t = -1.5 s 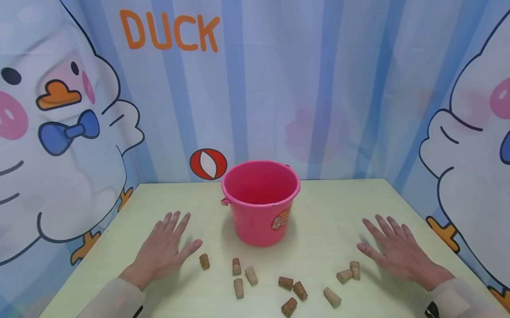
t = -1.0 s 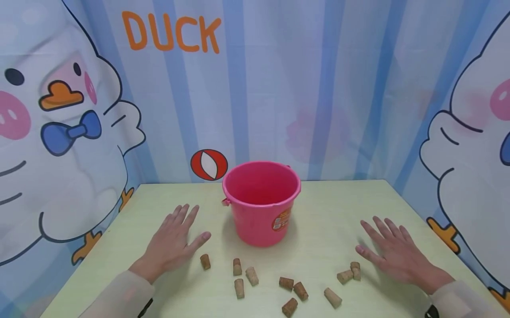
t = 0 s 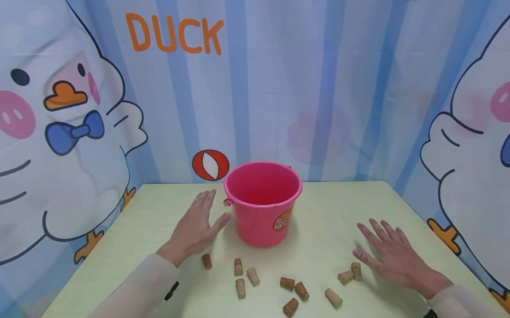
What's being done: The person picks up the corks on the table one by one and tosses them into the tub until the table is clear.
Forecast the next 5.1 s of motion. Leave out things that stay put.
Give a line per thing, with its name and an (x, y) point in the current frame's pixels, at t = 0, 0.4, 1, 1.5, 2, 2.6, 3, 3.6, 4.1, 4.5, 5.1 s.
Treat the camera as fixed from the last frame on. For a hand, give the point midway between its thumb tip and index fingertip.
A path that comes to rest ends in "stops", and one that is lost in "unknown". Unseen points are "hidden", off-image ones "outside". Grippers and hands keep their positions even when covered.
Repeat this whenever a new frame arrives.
pink plastic bucket: (263, 205) (263, 205) (263, 205) (263, 205) (263, 205) (264, 205) (268, 207) (274, 209) stops
left hand: (226, 200) (230, 194) (233, 184) (241, 184) (241, 181) (241, 184) (244, 185) (249, 186) stops

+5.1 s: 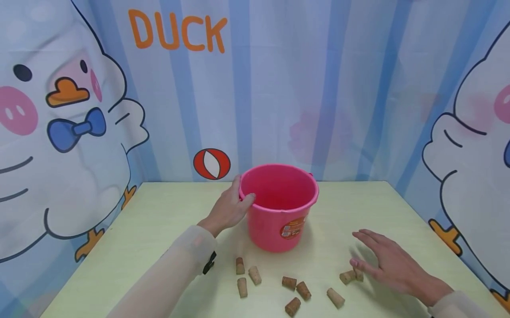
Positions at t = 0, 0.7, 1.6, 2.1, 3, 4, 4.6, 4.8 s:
light tan cork: (359, 274) (359, 274) (359, 274) (358, 270) (358, 267) (347, 249) (341, 239) (339, 233)
right hand: (343, 239) (344, 247) (346, 262) (345, 265) (346, 261) (337, 241) (331, 233) (329, 228)

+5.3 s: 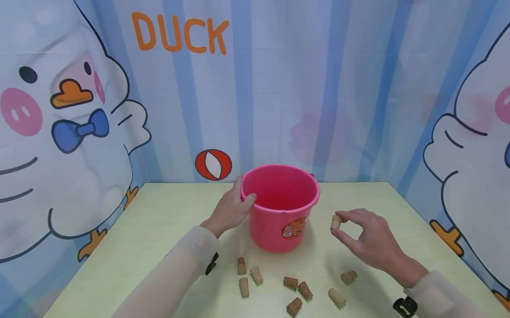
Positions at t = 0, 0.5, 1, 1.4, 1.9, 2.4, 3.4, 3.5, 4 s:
light tan cork: (335, 223) (332, 213) (326, 203) (321, 198) (317, 194) (311, 192) (303, 190) (302, 193) hidden
right hand: (327, 218) (325, 209) (319, 200) (313, 196) (309, 192) (304, 191) (296, 191) stops

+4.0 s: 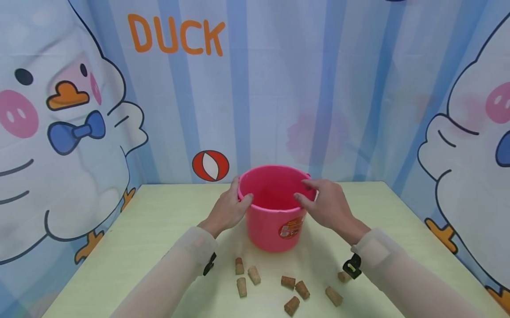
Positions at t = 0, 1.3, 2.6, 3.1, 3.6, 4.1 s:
right hand: (295, 188) (311, 194) (316, 219) (320, 228) (322, 236) (327, 247)

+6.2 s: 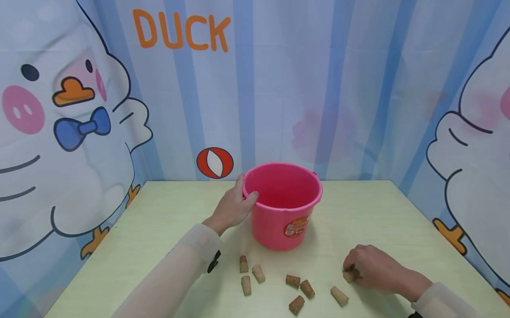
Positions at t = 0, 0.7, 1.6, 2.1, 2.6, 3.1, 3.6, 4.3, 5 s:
tan cork: (350, 276) (346, 270) (341, 243) (338, 231) (334, 221) (333, 211) (329, 202) (322, 192) (311, 185)
right hand: (341, 268) (338, 263) (331, 239) (329, 228) (326, 219) (325, 209) (322, 201) (315, 192) (305, 187)

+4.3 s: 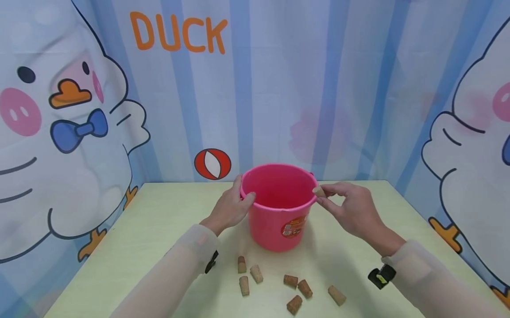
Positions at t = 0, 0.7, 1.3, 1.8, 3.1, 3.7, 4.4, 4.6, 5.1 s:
tan cork: (319, 192) (307, 185) (303, 185) (301, 187) hidden hidden hidden hidden hidden
right hand: (312, 192) (302, 188) (298, 188) (295, 189) (309, 187) (315, 197) (318, 217) (319, 221) (318, 237)

